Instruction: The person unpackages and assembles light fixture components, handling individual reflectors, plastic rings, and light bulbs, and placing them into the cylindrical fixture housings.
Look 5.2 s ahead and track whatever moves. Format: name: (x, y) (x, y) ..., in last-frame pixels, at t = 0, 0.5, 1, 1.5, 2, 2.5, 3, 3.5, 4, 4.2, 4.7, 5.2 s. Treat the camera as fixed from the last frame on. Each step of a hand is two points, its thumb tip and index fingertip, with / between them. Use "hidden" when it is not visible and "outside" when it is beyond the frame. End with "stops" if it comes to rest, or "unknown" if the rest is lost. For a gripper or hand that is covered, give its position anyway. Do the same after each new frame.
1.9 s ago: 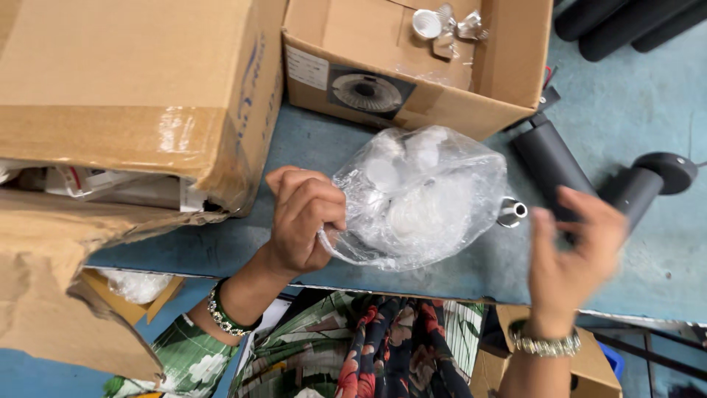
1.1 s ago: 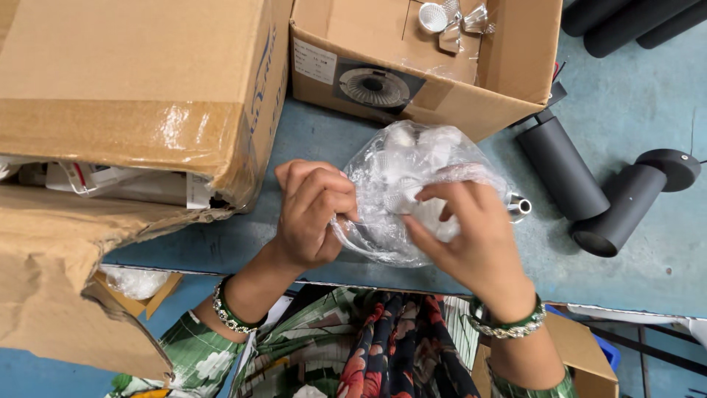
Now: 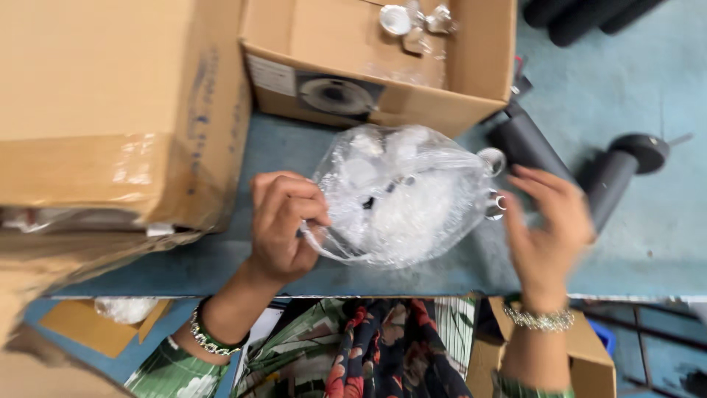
clear plastic bag of parts: (398, 197) (390, 201) (392, 199) (391, 198) (403, 206) (414, 203) (410, 203) (412, 200) (390, 195) (390, 195) (411, 209) (408, 208)
silver reflector cup: hidden hidden hidden hidden (409, 222) (542, 188) (518, 175) (507, 182) stops
left hand: (328, 217)/(322, 214) (329, 223)/(321, 222) (331, 223)/(323, 220) (331, 223)/(325, 219) (337, 229)/(333, 229) (334, 222)/(328, 217) (334, 220)/(325, 217) (329, 214)/(322, 210) (331, 214)/(324, 209) (328, 213)/(327, 208) (336, 225)/(336, 220) (334, 220)/(331, 215)
right hand: (508, 196)/(516, 187) (365, 207)/(366, 168) (372, 210)/(367, 165) (375, 212)/(376, 161) (403, 249)/(386, 194) (518, 195)/(549, 172) (494, 188)/(533, 177) (508, 229)/(517, 197) (384, 162)/(370, 142) (378, 170)/(371, 143) (413, 230)/(417, 194) (410, 242)/(416, 215)

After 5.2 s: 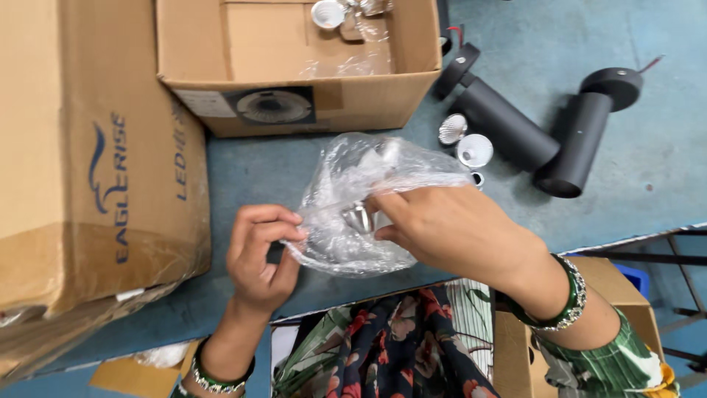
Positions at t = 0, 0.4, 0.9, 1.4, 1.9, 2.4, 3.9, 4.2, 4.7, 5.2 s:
clear plastic bag of parts: (370, 206) (370, 203) (382, 209) (387, 213) (382, 211) (374, 191) (380, 197) (380, 197) (380, 197) (387, 209)
silver reflector cup: (359, 217) (359, 214) (516, 220) (496, 177) (510, 172) (508, 179) (503, 176) stops
silver reflector cup: hidden hidden hidden hidden hidden hidden (339, 146) (425, 240) (536, 253) (527, 211)
left hand: (302, 233)/(296, 230) (300, 230)/(295, 229) (303, 227)/(296, 224) (311, 258)/(292, 236) (403, 187)/(387, 179) (393, 166)/(373, 147) (337, 165)/(358, 152) (391, 246)/(448, 240) (379, 257)/(381, 217) (424, 297)/(444, 265)
right hand: (379, 239)/(381, 210) (358, 247)/(364, 228) (485, 235)/(519, 218) (485, 200)/(511, 171) (500, 190)/(515, 188) (498, 201)/(519, 190) (530, 218)/(540, 210) (457, 292)/(532, 278) (502, 259)/(547, 234) (502, 218)/(536, 195)

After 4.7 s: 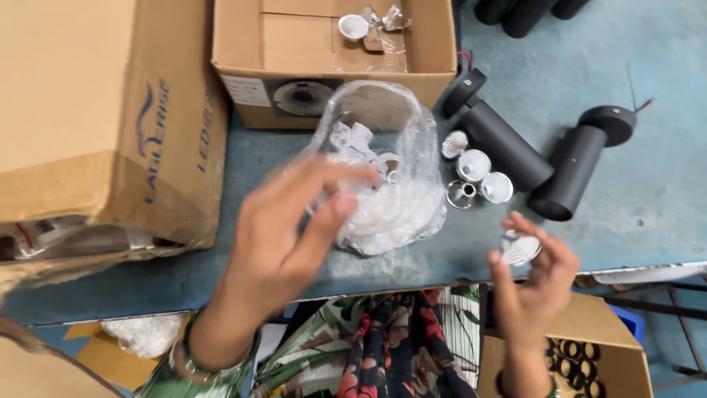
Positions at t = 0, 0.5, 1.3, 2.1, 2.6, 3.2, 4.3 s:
clear plastic bag of parts: (376, 171) (383, 187) (386, 167) (383, 168) (375, 163) (345, 175) (353, 186)
silver reflector cup: (519, 249) (518, 218) (519, 210) stops
silver reflector cup: hidden hidden hidden (513, 252) (477, 216) (481, 226) (481, 226)
left hand: (371, 224)/(377, 194) (410, 272)/(431, 244) (394, 171)/(391, 135) (372, 232)/(380, 219) (332, 171)/(305, 120) (301, 185)/(301, 145) (297, 176)/(305, 141)
right hand: (488, 254)/(531, 232) (494, 223)/(527, 204) (503, 219)/(554, 199) (488, 259)/(518, 232) (459, 228)/(486, 198) (402, 260)/(403, 234) (344, 228)/(337, 181)

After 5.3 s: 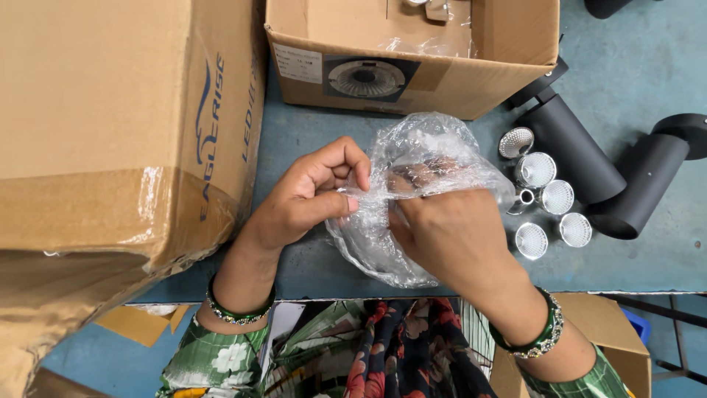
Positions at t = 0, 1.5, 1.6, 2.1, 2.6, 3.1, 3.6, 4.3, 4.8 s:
clear plastic bag of parts: (418, 197) (396, 199) (401, 202) (406, 212) (415, 216) (419, 218) (389, 174) (405, 139) (405, 139)
stack of clear lenses: hidden hidden hidden hidden hidden hidden (544, 249) (498, 250) (508, 247)
left hand: (352, 205)/(361, 185) (310, 167)/(313, 154) (313, 175)/(317, 160) (320, 198)/(328, 181) (346, 228)/(363, 208) (345, 222)/(364, 205) (292, 124)/(300, 115) (431, 298)/(430, 275) (480, 183)/(496, 150)
right hand: (393, 214)/(400, 189) (478, 196)/(470, 176) (510, 211)/(499, 179) (445, 251)/(411, 220) (418, 243)/(441, 206) (445, 225)/(454, 212) (564, 258)/(550, 237) (513, 258)/(498, 238) (516, 257)/(507, 236)

